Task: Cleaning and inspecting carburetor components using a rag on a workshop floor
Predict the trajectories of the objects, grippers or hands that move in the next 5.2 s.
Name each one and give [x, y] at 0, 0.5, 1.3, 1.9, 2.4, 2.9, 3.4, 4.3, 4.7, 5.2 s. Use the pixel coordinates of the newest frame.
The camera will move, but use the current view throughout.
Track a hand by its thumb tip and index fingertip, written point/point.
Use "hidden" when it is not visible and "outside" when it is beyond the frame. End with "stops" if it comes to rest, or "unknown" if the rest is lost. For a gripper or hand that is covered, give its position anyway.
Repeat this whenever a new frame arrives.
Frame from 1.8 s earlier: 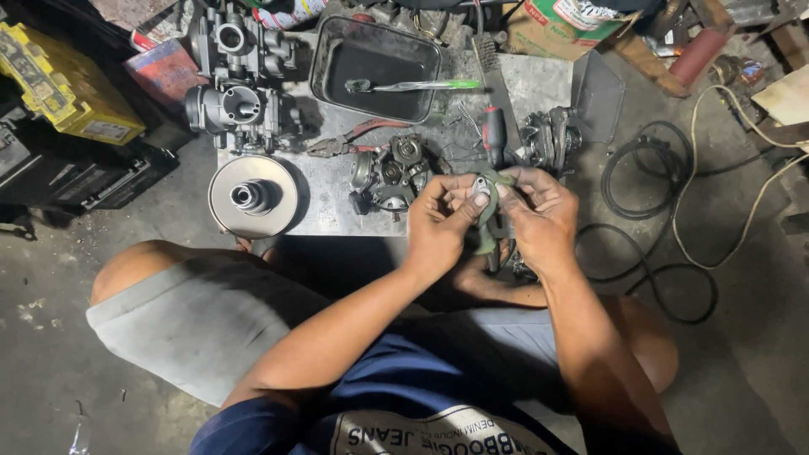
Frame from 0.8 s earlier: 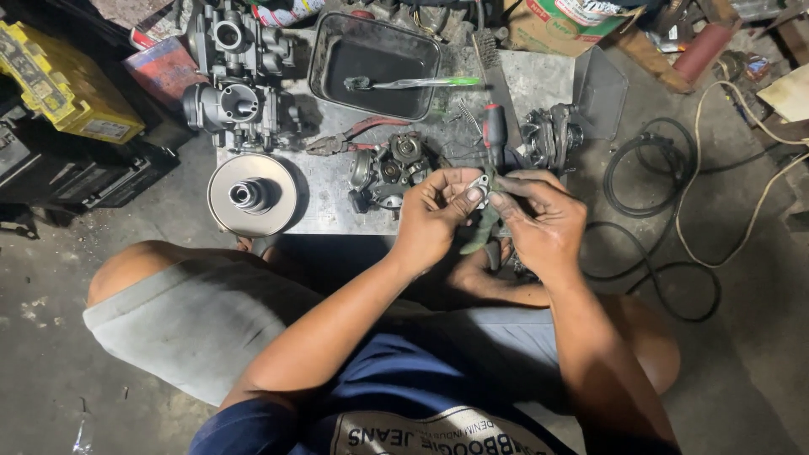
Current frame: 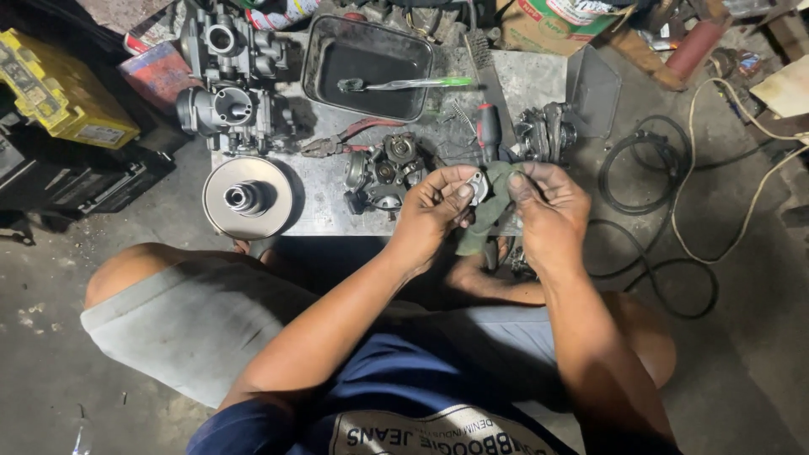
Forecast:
small silver carburetor cover: [477, 188] [473, 187] [463, 168] [473, 174] [476, 175] [466, 158] [484, 183] [479, 164] [485, 172] [480, 158]
green rag: [490, 209] [480, 208] [474, 198] [482, 196] [479, 190] [479, 194] [483, 208] [479, 200] [479, 204] [476, 198]
left hand: [469, 186]/[474, 173] [476, 189]/[472, 172] [466, 172]/[462, 159] [465, 170]/[474, 161] [479, 180]/[461, 154] [461, 161]/[461, 150] [487, 188]/[484, 182] [477, 169]/[467, 158] [486, 183]/[479, 160] [482, 165]/[474, 147]
right hand: [512, 176]/[519, 170] [487, 179]/[495, 168] [477, 177]/[485, 168] [487, 174]/[498, 162] [484, 174]/[493, 166] [493, 173]/[502, 165] stops

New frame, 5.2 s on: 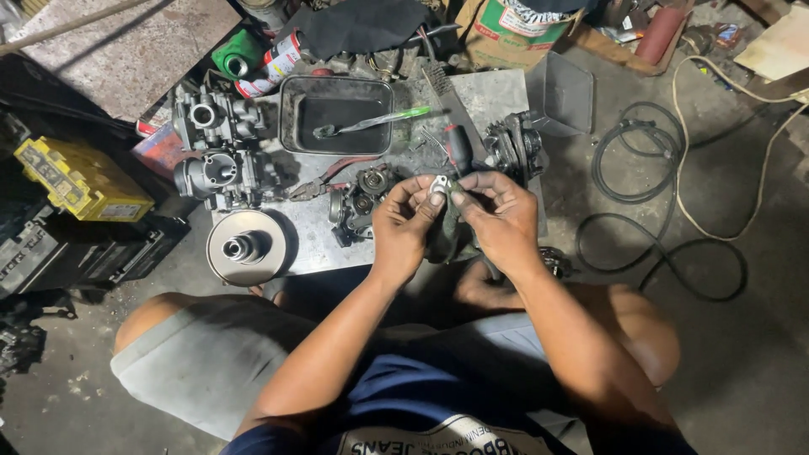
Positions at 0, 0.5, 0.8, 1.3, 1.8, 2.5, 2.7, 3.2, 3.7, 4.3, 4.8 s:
small silver carburetor cover: [439, 188] [445, 193] [440, 189] [449, 196] [453, 209] [450, 202] [451, 202] [441, 194] [444, 202] [444, 193] [436, 193]
left hand: [440, 193]/[433, 180] [446, 201]/[438, 183] [441, 195]/[433, 180] [455, 207]/[445, 187] [461, 220]/[452, 205] [460, 215]/[448, 198] [461, 217]/[449, 206] [447, 205]/[434, 187] [444, 213]/[435, 188] [440, 196]/[435, 186] [422, 196]/[431, 180]
right hand: [454, 199]/[462, 187] [461, 192]/[466, 183] [456, 198]/[465, 189] [466, 188]/[474, 179] [455, 196]/[463, 187] [460, 193]/[469, 187] [460, 192]/[467, 187] [472, 182]/[475, 177] [451, 193]/[455, 184] [460, 189]/[467, 183] [451, 197]/[453, 194]

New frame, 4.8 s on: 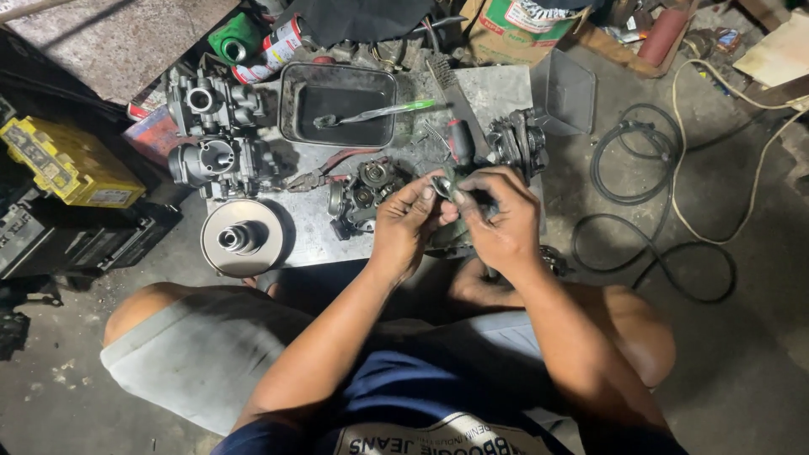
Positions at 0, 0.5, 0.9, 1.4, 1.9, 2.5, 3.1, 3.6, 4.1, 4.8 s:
left hand: [429, 190]/[438, 175] [434, 192]/[446, 179] [433, 197]/[436, 186] [440, 201]/[439, 189] [437, 194]/[443, 181] [436, 197]/[446, 189] [437, 194]/[452, 181] [445, 203]/[447, 183] [450, 203]/[450, 179] [448, 207]/[447, 192]
right hand: [458, 192]/[461, 189] [477, 180]/[482, 176] [454, 199]/[443, 194] [452, 203]/[442, 199] [455, 196]/[448, 191] [458, 212]/[440, 206] [478, 199]/[460, 190] [474, 207]/[456, 196] [469, 199]/[457, 194] [463, 205]/[456, 201]

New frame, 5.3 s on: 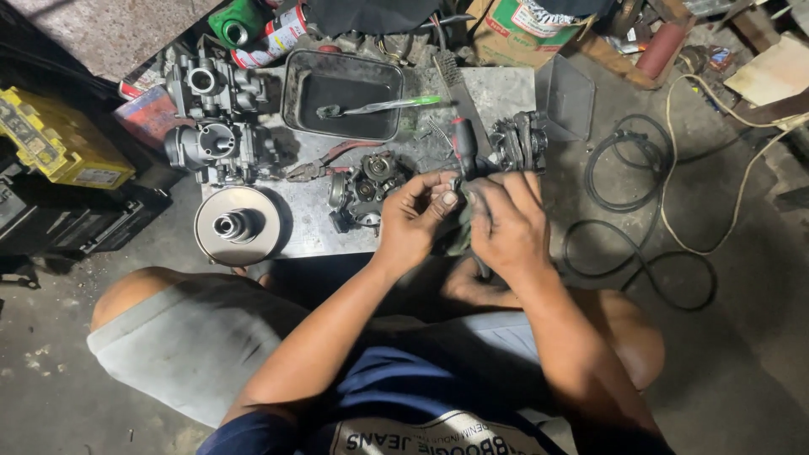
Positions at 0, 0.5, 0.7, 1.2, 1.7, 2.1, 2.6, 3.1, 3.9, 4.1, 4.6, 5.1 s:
small silver carburetor cover: [455, 186] [458, 190] [461, 185] [461, 181] [461, 184] [450, 167] [452, 178] [467, 204] [449, 213] [436, 207] [413, 202] [406, 201]
green rag: [458, 231] [458, 231] [468, 226] [483, 214] [464, 221] [466, 220] [475, 221] [486, 209] [446, 207] stops
left hand: [457, 196]/[453, 176] [462, 200]/[457, 179] [464, 194]/[461, 173] [450, 185]/[452, 167] [456, 188]/[453, 171] [440, 171]/[436, 152] [441, 186]/[437, 159] [458, 207]/[459, 187] [437, 214]/[443, 198] [423, 209]/[431, 192] [397, 205]/[406, 187] [390, 204]/[401, 187]
right hand: [474, 194]/[468, 186] [476, 196]/[469, 192] [481, 197]/[472, 192] [514, 177]/[504, 171] [485, 187]/[474, 182] [484, 187]/[473, 188] [496, 182]/[501, 177] [507, 179]/[518, 156] [471, 151]/[472, 133] [459, 144]/[463, 126] [454, 142]/[456, 131] [447, 145]/[451, 136]

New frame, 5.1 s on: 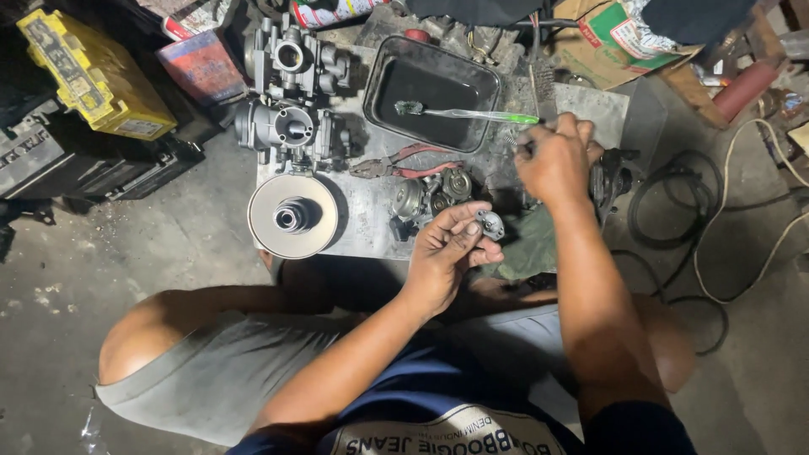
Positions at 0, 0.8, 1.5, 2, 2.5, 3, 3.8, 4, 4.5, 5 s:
small silver carburetor cover: [490, 225] [485, 222] [443, 193] [408, 162] [428, 163] [453, 173] [466, 180] stops
small coil spring: hidden hidden [551, 144] [551, 136] [541, 138] [533, 156] [491, 182] [494, 181] [493, 188] [492, 188]
left hand: [474, 226]/[485, 206] [467, 222]/[478, 204] [423, 194]/[434, 169] [390, 166]/[398, 142] [412, 166]/[415, 139] [440, 177]/[444, 149] [453, 188]/[456, 160] [456, 190]/[458, 163] [460, 195]/[458, 171] [464, 197]/[459, 175]
right hand: [520, 155]/[525, 146] [542, 162]/[546, 148] [549, 158]/[562, 147] [553, 152]/[562, 115] [549, 154]/[554, 122] [531, 163]/[532, 143] [498, 185]/[491, 180] [498, 184]/[491, 180] [500, 183]/[489, 181] [493, 182]/[487, 180]

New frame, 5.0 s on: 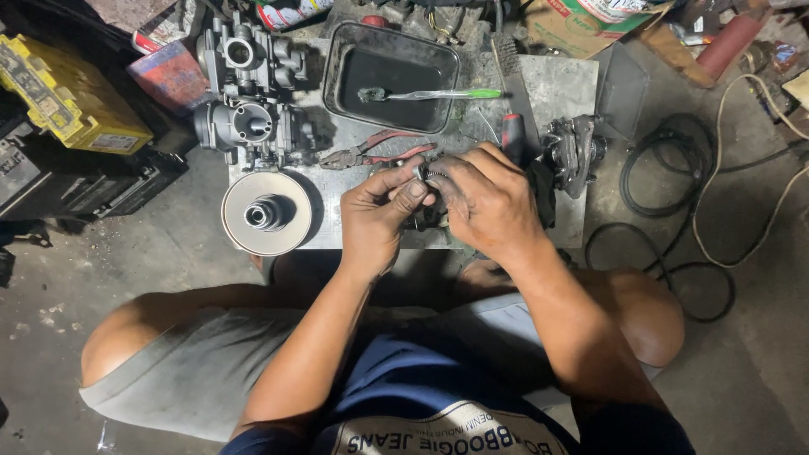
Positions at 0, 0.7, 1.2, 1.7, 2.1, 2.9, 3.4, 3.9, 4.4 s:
left hand: [421, 187]/[415, 166] [411, 173]/[414, 154] [416, 175]/[420, 159] [420, 180]/[420, 163] [424, 182]/[422, 163] [430, 186]/[424, 165] [420, 177]/[422, 157] [414, 174]/[411, 147] [407, 171]/[410, 151]
right hand: [435, 170]/[432, 168] [444, 162]/[427, 150] [438, 166]/[434, 161] [437, 165]/[435, 167] [434, 161]/[437, 170] [432, 160]/[440, 174] [435, 172]/[444, 153] [426, 187]/[430, 153] [443, 163]/[437, 162]

